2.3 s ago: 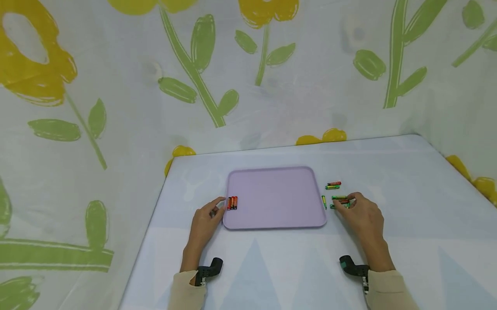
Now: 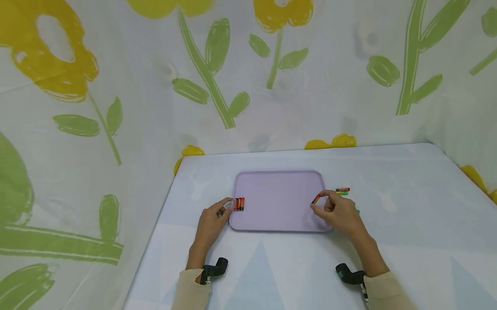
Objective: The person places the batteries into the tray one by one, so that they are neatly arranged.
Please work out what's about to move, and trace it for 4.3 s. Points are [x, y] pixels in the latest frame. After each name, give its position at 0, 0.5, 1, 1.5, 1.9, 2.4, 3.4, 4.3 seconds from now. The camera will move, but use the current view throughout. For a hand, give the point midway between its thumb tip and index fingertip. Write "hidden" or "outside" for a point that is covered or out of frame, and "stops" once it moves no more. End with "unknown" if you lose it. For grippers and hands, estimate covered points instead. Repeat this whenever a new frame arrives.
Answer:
red and black battery: [315, 200] [295, 200] [281, 200] [269, 200] [260, 200] [252, 202] [246, 203] [246, 204]
right hand: [315, 205] [295, 205] [280, 205] [267, 205] [259, 205] [250, 207] [244, 206] [255, 199]

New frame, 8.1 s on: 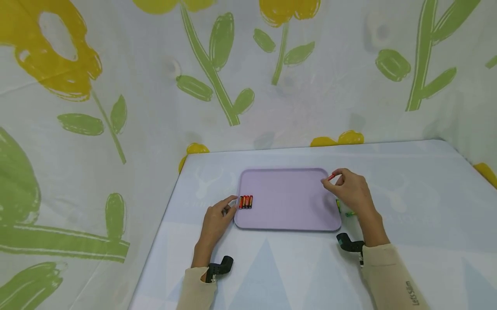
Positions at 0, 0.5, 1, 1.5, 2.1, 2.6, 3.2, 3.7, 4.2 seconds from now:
red and black battery: [332, 177] [306, 182] [286, 187] [272, 195] [264, 198] [258, 199] [254, 199] stops
right hand: [327, 180] [304, 187] [283, 191] [270, 200] [261, 203] [255, 204] [252, 204] [251, 202] [270, 188]

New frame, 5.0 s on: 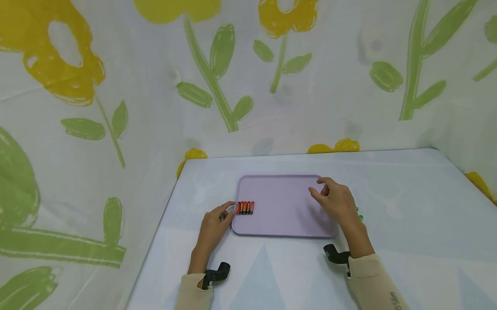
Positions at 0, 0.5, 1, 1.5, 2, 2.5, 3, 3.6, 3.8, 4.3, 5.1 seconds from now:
green and yellow battery: hidden hidden [345, 200] [347, 198] [348, 198] [343, 189] [320, 188] [288, 195] [279, 197] [265, 202] [257, 205]
right hand: [314, 188] [333, 187] [347, 193] [347, 201] [347, 201] [342, 191] [319, 191] [287, 200] [277, 202] [262, 207] [255, 210]

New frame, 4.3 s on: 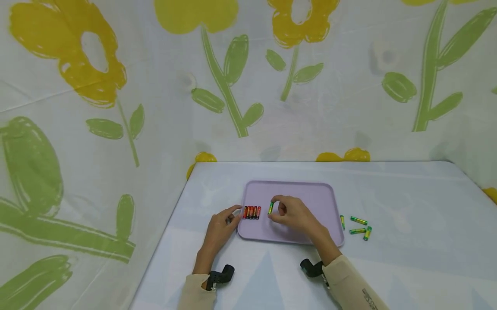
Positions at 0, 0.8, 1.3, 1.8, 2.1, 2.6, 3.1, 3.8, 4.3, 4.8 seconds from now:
green and yellow battery: [271, 208] [263, 211] stops
right hand: [269, 212] [261, 215] [260, 217] [261, 215] [268, 211] [282, 207] [300, 205] [332, 205] [343, 222] [343, 226]

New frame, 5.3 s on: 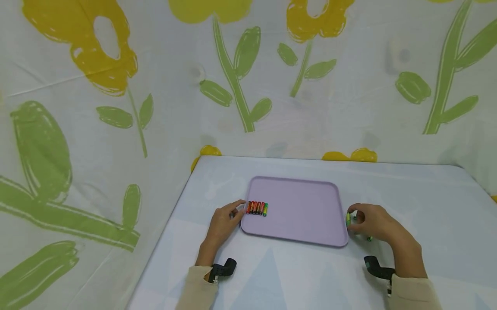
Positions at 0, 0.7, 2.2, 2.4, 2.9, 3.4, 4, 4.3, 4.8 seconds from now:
green and yellow battery: [349, 220] [327, 200] [280, 205] [277, 206] [271, 208] stops
right hand: [347, 223] [327, 205] [279, 208] [275, 208] [270, 211] [268, 213] [271, 210] [281, 207] [306, 206]

